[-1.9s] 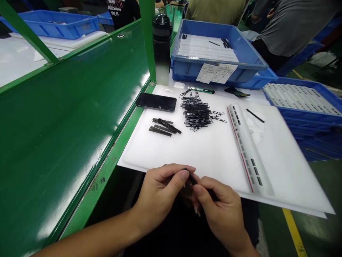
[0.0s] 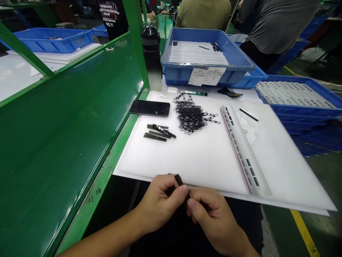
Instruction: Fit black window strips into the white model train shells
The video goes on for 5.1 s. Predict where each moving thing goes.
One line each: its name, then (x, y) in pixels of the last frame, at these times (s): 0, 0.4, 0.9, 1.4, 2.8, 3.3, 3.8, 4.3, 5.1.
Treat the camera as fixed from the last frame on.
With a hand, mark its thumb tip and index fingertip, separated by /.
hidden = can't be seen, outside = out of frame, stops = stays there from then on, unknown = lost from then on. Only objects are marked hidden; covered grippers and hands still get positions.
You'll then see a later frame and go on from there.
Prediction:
white model train shell with red stripe: (244, 150) (244, 150) (244, 150) (244, 150) (244, 150) (244, 150) (232, 150) (246, 166) (243, 167)
black window strip: (184, 190) (183, 192) (185, 194) (193, 205) (202, 202) (239, 227) (244, 237) (235, 210) (222, 168)
left hand: (191, 185)/(182, 205) (193, 190)/(178, 216) (200, 199)/(190, 221) (196, 196)/(184, 222) (203, 188)/(191, 204) (247, 217)/(231, 232) (225, 114)/(241, 110) (225, 124)/(230, 117) (202, 153)/(204, 155)
right hand: (187, 198)/(193, 219) (189, 209)/(196, 232) (193, 211)/(195, 229) (193, 213)/(199, 234) (209, 213)/(219, 240) (253, 232)/(225, 240) (256, 256)/(228, 244) unknown

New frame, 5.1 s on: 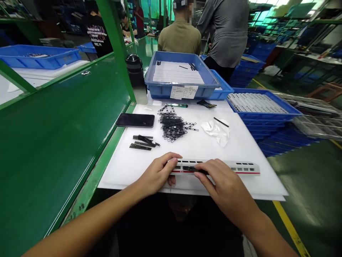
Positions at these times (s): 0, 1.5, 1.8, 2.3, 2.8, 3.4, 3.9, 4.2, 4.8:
white model train shell with red stripe: (215, 167) (210, 167) (212, 172) (212, 206) (194, 217) (194, 220) (195, 219) (194, 218) (195, 214)
black window strip: (194, 169) (190, 167) (190, 172) (189, 177) (188, 186) (184, 189) (184, 191) (184, 188) (183, 177)
left hand: (179, 158)/(183, 160) (181, 165)/(182, 160) (180, 169)/(181, 163) (176, 164)/(170, 154) (194, 193)/(196, 190) (188, 181)/(190, 182) (183, 172)/(185, 182) (187, 177)/(185, 179) (195, 192)/(192, 184)
right hand: (198, 173)/(194, 170) (193, 167)/(191, 156) (199, 173)/(194, 169) (199, 188)/(195, 185) (192, 201)/(189, 190) (188, 207)/(185, 182) (189, 206)/(185, 183) (189, 205)/(186, 181) (192, 196)/(185, 175)

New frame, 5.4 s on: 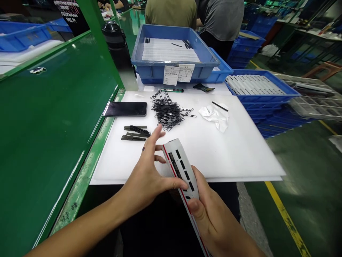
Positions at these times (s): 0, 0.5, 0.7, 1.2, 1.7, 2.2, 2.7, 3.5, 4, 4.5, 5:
white model train shell with red stripe: (193, 201) (193, 201) (193, 200) (196, 201) (197, 198) (224, 169) (213, 172) (192, 152) (186, 151) (193, 150) (193, 150)
black window strip: (176, 169) (177, 174) (178, 175) (186, 168) (183, 167) (246, 140) (216, 123) hidden hidden hidden hidden
black window strip: hidden hidden hidden hidden hidden hidden hidden hidden (142, 127) (157, 140) (155, 137)
left hand: (187, 183)/(163, 129) (183, 176)/(176, 141) (180, 165)/(177, 141) (165, 147)/(168, 151) (188, 170)/(182, 171) (204, 221)/(201, 166) (207, 230)/(206, 171) (165, 156)/(166, 143) (162, 156)/(163, 144) (147, 140)/(149, 146) (143, 139)/(147, 145)
right hand: (187, 196)/(182, 164) (185, 201)/(183, 165) (185, 196)/(182, 165) (195, 181)/(185, 160) (191, 188)/(193, 160) (219, 156)/(219, 144) (218, 140)/(205, 135) (156, 130)/(156, 131) (152, 127)/(153, 131) (165, 140)/(164, 143) (184, 109)/(183, 108)

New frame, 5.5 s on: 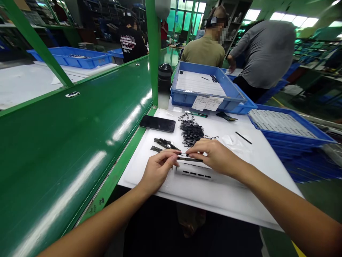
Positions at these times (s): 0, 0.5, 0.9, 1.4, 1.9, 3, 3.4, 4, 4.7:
black window strip: (189, 159) (179, 154) (179, 151) (177, 152) (177, 152) (180, 151) (198, 165) (219, 191) (221, 199)
thin black window frame: (189, 154) (181, 153) (180, 150) (177, 151) (177, 151) (180, 151) (198, 164) (219, 191) (221, 199)
left hand: (177, 156)/(180, 162) (172, 151)/(175, 156) (169, 148)/(171, 149) (173, 151)/(171, 146) (172, 151)/(172, 145) (170, 149)/(171, 145) (184, 164)/(189, 161) (190, 188)/(204, 185) (203, 186)/(207, 189)
right hand: (190, 154)/(185, 155) (185, 156)/(181, 153) (187, 152)/(183, 150) (185, 153)/(182, 151) (184, 153)/(181, 152) (189, 151)/(191, 161) (215, 167)/(210, 171) (240, 199)/(241, 195) (246, 214)/(241, 205)

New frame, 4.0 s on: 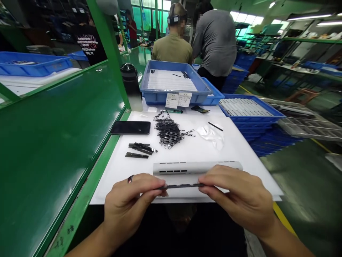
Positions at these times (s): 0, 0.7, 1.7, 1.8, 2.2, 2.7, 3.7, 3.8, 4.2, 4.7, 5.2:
black window strip: (183, 186) (188, 191) (188, 210) (187, 209) (188, 219) (190, 228) (188, 219) (190, 214) (188, 199) (186, 203) (185, 192)
thin black window frame: (183, 186) (188, 191) hidden hidden hidden hidden hidden hidden (188, 199) (186, 203) (185, 192)
left hand: (158, 190)/(167, 184) (170, 184)/(176, 185) (180, 209)/(178, 215) (179, 209)/(178, 215) (184, 222)/(177, 231) (186, 231)/(180, 241) (185, 221)/(179, 235) (184, 215)/(183, 225) (175, 204)/(183, 199) (177, 203)/(181, 204) (171, 192)/(175, 194)
right hand: (202, 187)/(200, 184) (213, 199)/(204, 192) (191, 214)/(187, 214) (194, 213)/(191, 216) (192, 224)/(191, 229) (194, 227)/(196, 236) (191, 211)/(195, 226) (192, 206)/(195, 221) (196, 193)/(194, 204) (193, 204)/(188, 203) (196, 193)/(195, 191)

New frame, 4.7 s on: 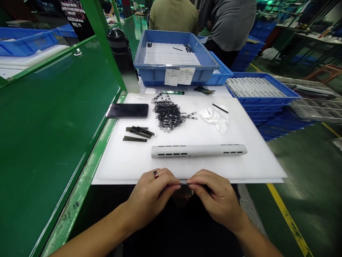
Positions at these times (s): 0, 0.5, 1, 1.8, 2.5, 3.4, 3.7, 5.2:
black window strip: (184, 184) (184, 174) (184, 167) (179, 168) (179, 168) (180, 169) (181, 171) (182, 177)
thin black window frame: (184, 184) (184, 174) (184, 167) (179, 168) (179, 168) (180, 169) (181, 171) (182, 177)
left hand: (175, 184)/(180, 185) (170, 174)/(174, 176) (167, 169)/(167, 165) (161, 154)/(161, 144) (161, 158)/(163, 147) (163, 159)/(163, 146) (163, 159)/(163, 147) (159, 160)/(160, 149)
right hand: (192, 185)/(186, 184) (196, 174)/(195, 173) (197, 167)/(197, 175) (181, 152)/(178, 143) (185, 157)/(181, 146) (189, 170)/(187, 169) (190, 172)/(190, 175) (183, 176)/(185, 170)

